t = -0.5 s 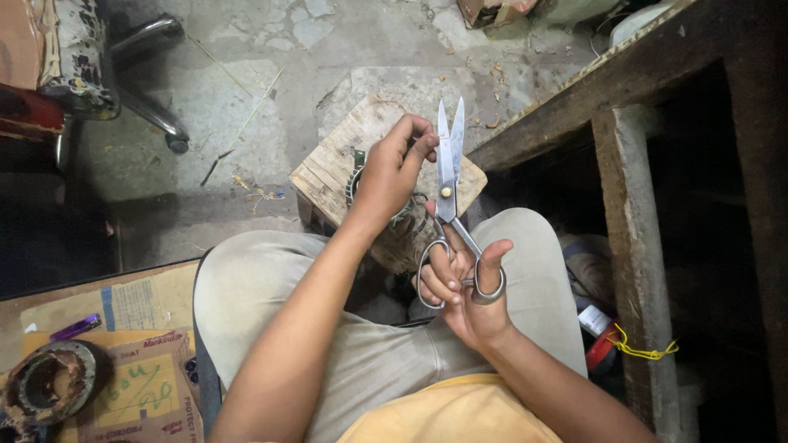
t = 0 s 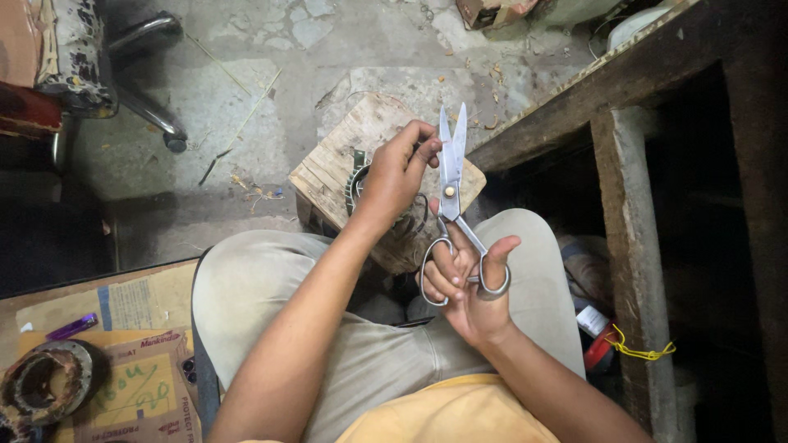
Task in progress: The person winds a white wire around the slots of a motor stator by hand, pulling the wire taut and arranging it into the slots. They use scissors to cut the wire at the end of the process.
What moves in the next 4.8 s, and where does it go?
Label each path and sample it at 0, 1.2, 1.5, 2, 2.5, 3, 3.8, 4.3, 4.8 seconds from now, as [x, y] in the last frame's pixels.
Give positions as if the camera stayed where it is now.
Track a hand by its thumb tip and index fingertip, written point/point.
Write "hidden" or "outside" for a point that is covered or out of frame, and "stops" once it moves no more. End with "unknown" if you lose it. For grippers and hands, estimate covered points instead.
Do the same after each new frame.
large steel scissors: [451, 197] [459, 183] [469, 176] [481, 214] [473, 219] [471, 218] [470, 217] stops
thin piece of wire: [446, 140] [321, 93] [340, 99] [375, 109] [413, 120] [414, 104] [416, 101] [415, 100] [418, 133]
left hand: [436, 143]/[433, 142] [337, 89]/[332, 91] [414, 143]/[421, 129] [420, 161]/[425, 117] [414, 160]/[427, 106] [413, 157]/[429, 104] [416, 156]/[431, 104] [413, 156]/[429, 103] [418, 159]/[440, 115]
right hand: [519, 239]/[429, 207] [447, 219]/[451, 186] [460, 220]/[458, 178] [558, 246]/[465, 224] [566, 229]/[460, 237] [562, 227]/[457, 238] [558, 227]/[455, 233] [561, 226]/[457, 234] [554, 227]/[454, 230]

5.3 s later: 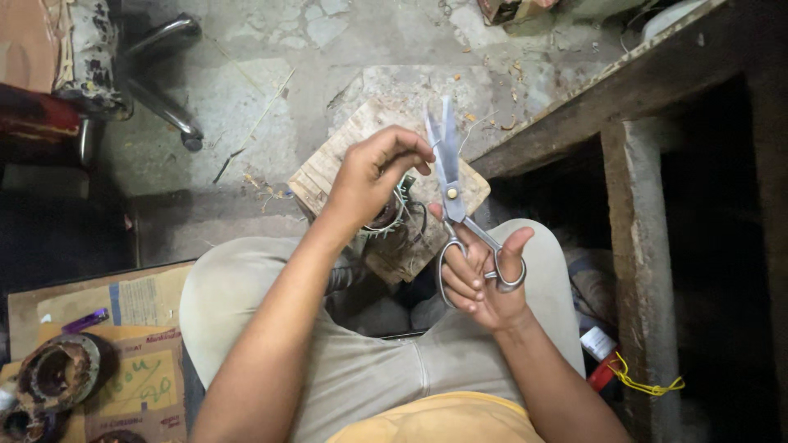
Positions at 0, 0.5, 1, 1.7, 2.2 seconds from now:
large steel scissors: [452, 197] [457, 192] [452, 196] [479, 182] [458, 195]
thin piece of wire: [437, 144] [448, 140] [446, 146] [416, 145] [414, 146]
left hand: [420, 159]/[423, 152] [420, 154]/[429, 152] [422, 151]/[432, 148] [398, 134]/[409, 124] [411, 154]/[406, 103]
right hand: [533, 230]/[431, 210] [532, 230]/[436, 203] [520, 241]/[435, 205] [483, 203]/[467, 195] [450, 221]/[459, 201]

